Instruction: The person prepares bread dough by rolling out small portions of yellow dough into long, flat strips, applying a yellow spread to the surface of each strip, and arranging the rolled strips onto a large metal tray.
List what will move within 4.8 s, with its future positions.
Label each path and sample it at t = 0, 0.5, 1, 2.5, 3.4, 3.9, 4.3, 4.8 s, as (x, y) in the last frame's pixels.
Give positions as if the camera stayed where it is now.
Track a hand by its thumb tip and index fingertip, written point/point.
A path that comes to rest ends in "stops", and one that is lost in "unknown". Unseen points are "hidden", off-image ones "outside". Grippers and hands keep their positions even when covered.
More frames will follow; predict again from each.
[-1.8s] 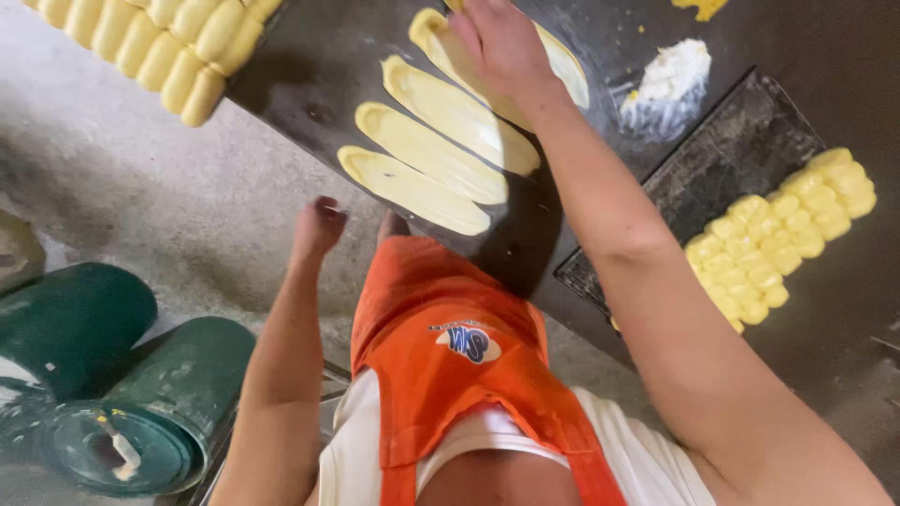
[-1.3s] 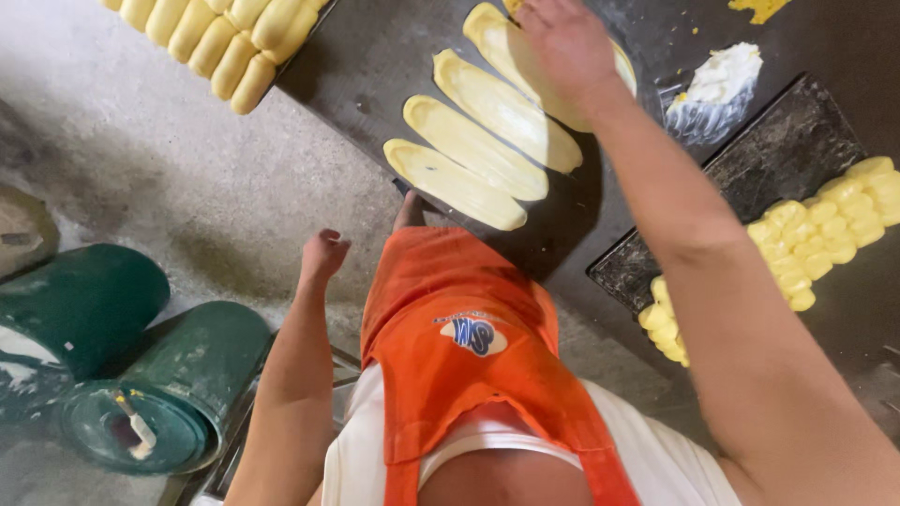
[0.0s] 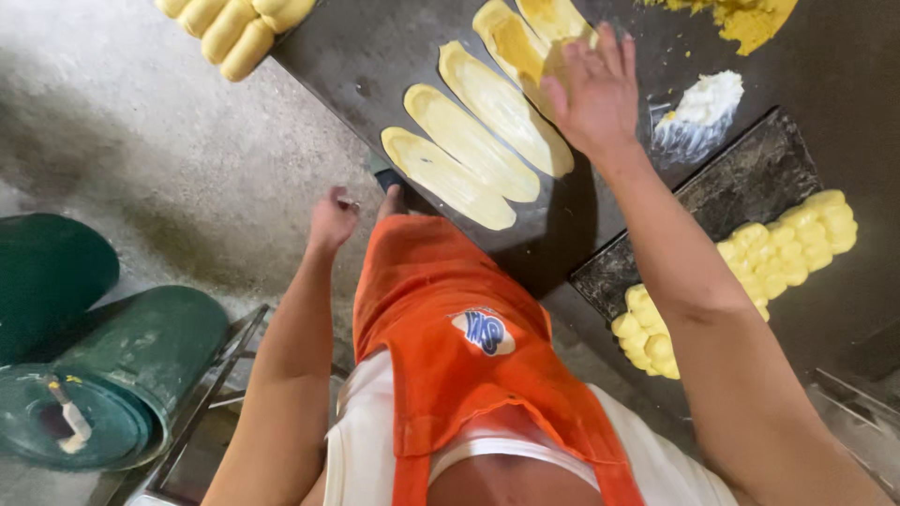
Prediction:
left hand: (349, 201)/(337, 185) (350, 186)/(334, 163) (335, 185)/(320, 161) (344, 171)/(328, 145) (398, 123)/(381, 66) (413, 115)/(397, 63) (427, 119)/(408, 66) (424, 163)/(417, 116)
right hand: (547, 72)/(565, 28) (602, 67)/(629, 33) unknown

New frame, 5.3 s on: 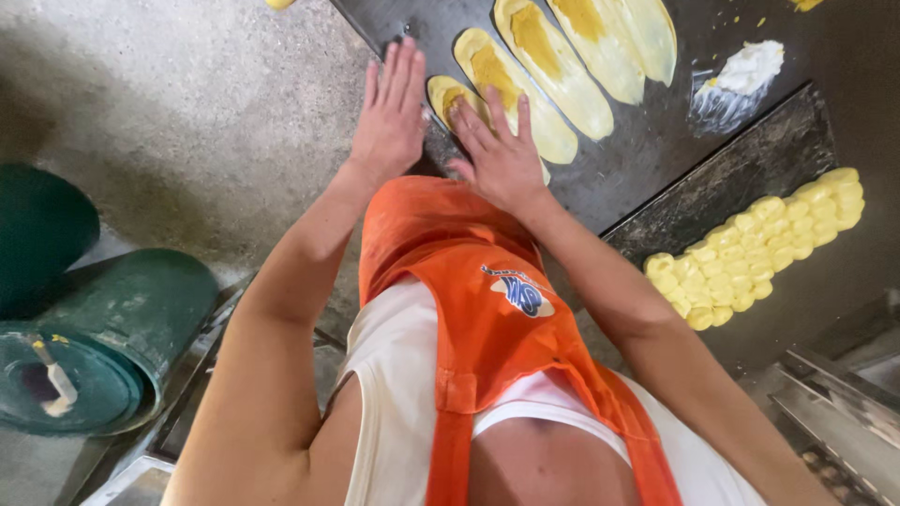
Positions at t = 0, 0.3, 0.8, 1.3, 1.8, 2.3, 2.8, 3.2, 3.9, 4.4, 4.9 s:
yellow dough strip: (457, 112) (457, 112) (457, 112) (457, 112) (444, 86) (479, 94) (508, 120) hidden hidden hidden hidden
yellow dough strip: (512, 93) (512, 93) (512, 93) (512, 93) (512, 93) (512, 93) (512, 93) (512, 93) (512, 93) (427, 42) (444, 53)
left hand: (422, 114)/(413, 54) (411, 119)/(398, 64) (396, 164)/(373, 120) (399, 88)/(382, 33) (516, 150)/(495, 98) (486, 105)/(464, 58) (506, 121)/(510, 104) outside (396, 16)/outside (431, 62)/(401, 11) (479, 95)/(458, 41)
right hand: (460, 168)/(464, 114) (546, 203)/(561, 154) outside (471, 210)/(479, 152) (585, 203)/(608, 163) (822, 159)/(801, 137) (680, 156)/(735, 119) (641, 155)/(697, 118) (612, 173)/(656, 128) (625, 169)/(662, 121) (621, 171)/(658, 125)

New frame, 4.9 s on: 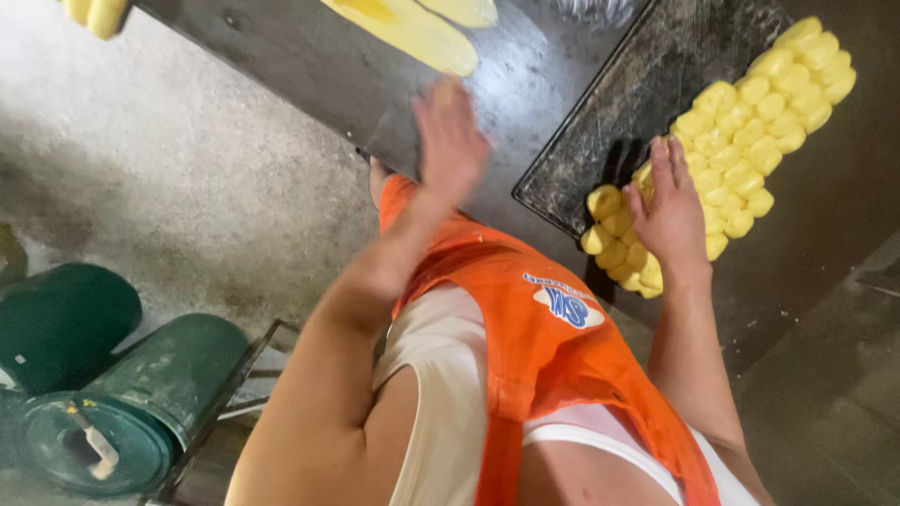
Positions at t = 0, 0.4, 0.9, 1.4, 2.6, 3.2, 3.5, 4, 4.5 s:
yellow dough strip: (447, 93) (485, 135) hidden hidden hidden hidden hidden hidden hidden
yellow dough strip: (408, 28) (408, 28) (408, 28) (408, 28) (523, 65) hidden hidden hidden hidden
yellow dough strip: (461, 10) (461, 10) (461, 10) (461, 10) (461, 10) (461, 10) (461, 10) (560, 32) outside
left hand: (483, 129)/(460, 84) (477, 125)/(480, 107) outside outside (510, 96)/(497, 49) outside outside (531, 34)/outside (548, 62)/(526, 6)
right hand: (628, 185)/(658, 138) (606, 174)/(632, 123) (581, 169)/(600, 123) (590, 186)/(609, 148) (623, 195)/(642, 157) (601, 185)/(616, 146) (597, 186)/(612, 148) (609, 204)/(628, 168) (626, 205)/(645, 172)

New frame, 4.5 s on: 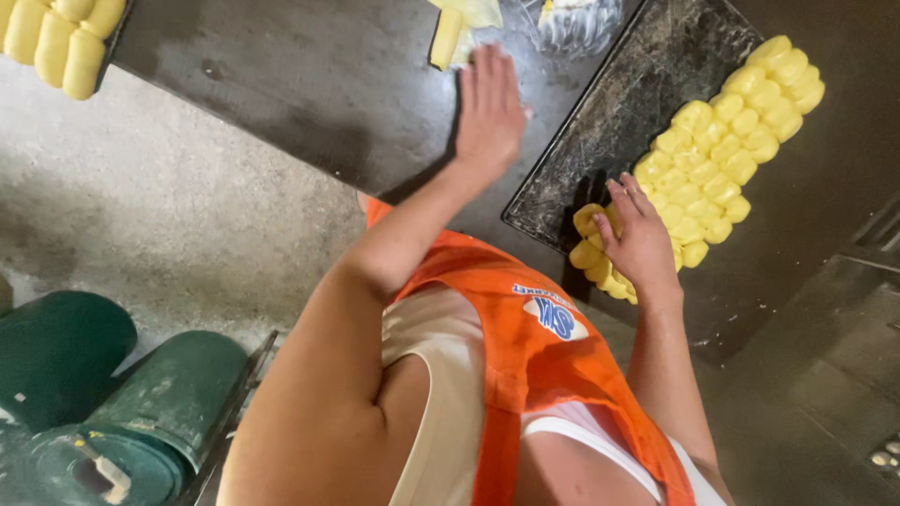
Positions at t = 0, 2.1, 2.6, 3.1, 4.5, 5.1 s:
yellow dough strip: (481, 11) outside outside outside hidden hidden
left hand: (507, 94)/(479, 47) (562, 120)/(561, 63) (498, 3)/outside outside outside (739, 216)/(790, 193)
right hand: (598, 221)/(612, 187) (607, 225)/(621, 192) (626, 227)/(642, 193) (619, 229)/(638, 197) (549, 214)/(559, 178) (783, 316)/(786, 293)

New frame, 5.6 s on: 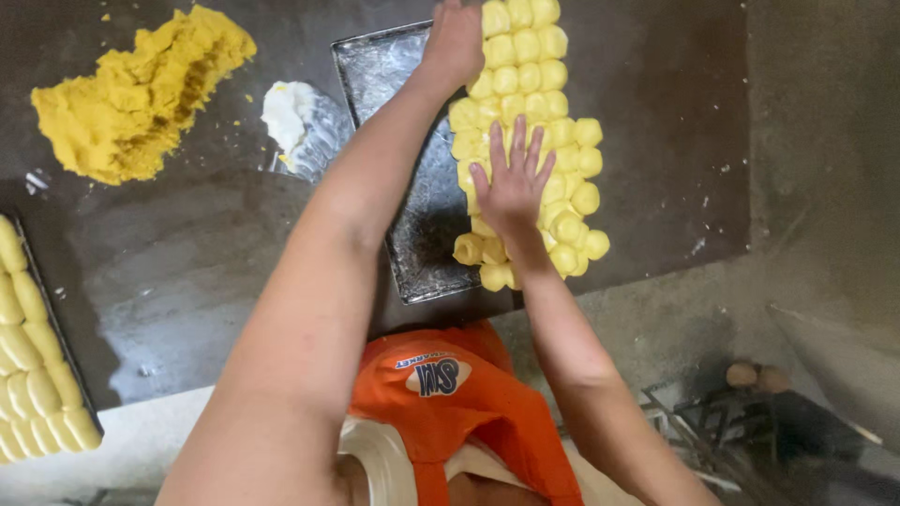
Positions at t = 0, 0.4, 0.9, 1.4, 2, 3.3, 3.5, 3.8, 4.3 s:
yellow dough piece: hidden (192, 86) (225, 166) (241, 158) (193, 179) stops
yellow dough piece: hidden hidden hidden hidden hidden hidden (359, 73) (272, 217) (269, 190)
left hand: (465, 46)/(472, 12) (194, 98)/(184, 88) (190, 168)/(196, 160) (204, 171)/(203, 164) (107, 203)/(104, 198) (530, 97)/(520, 90) (349, 74)/(334, 70) (258, 217)/(255, 207) (209, 214)/(218, 211)
right hand: (475, 170)/(500, 128) (355, 149)/(364, 93) (255, 169)/(255, 113) (199, 233)/(206, 168) (178, 240)/(174, 173) (478, 263)/(494, 226) (444, 221)/(463, 175) (320, 147)/(332, 93) (204, 256)/(210, 201)

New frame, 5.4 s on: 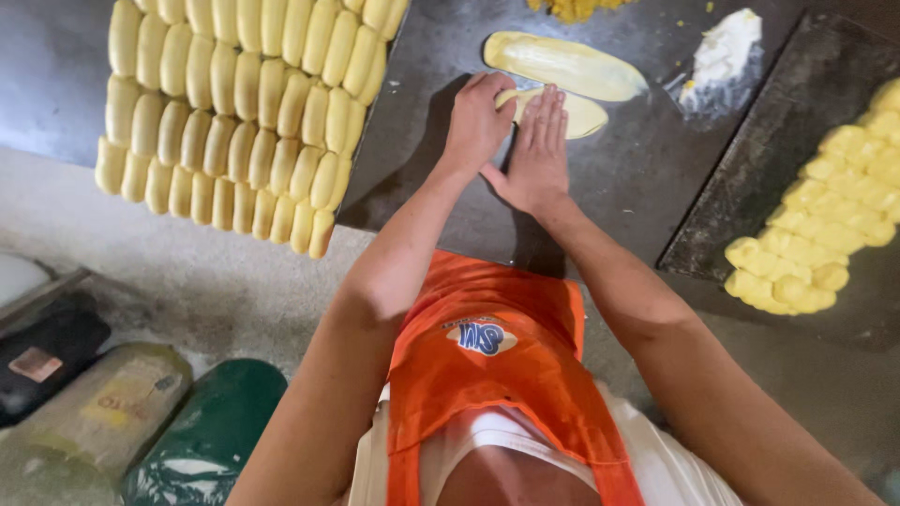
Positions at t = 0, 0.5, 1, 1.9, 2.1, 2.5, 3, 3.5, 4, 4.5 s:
yellow dough piece: (553, 112) (521, 106) (518, 92) stops
yellow dough piece: hidden hidden hidden (718, 111) (555, 148) (531, 145) (532, 139) (558, 144) (534, 146) (588, 169)
left hand: (509, 97)/(506, 85) (461, 80)/(456, 63) (791, 247)/(831, 232) (699, 126)/(718, 92) (560, 152)/(552, 129) (531, 137)/(530, 131) (528, 131)/(520, 123) (515, 129)/(511, 120) (482, 128)/(483, 102) (766, 265)/(779, 244)
right hand: (476, 163)/(535, 98) (552, 183)/(601, 126) (708, 272)/(748, 250) (736, 155)/(779, 117) (716, 117)/(747, 79) (582, 174)/(605, 129) (505, 200)/(547, 145) (490, 186)/(547, 126) (574, 216)/(613, 171) (809, 290)/(829, 272)

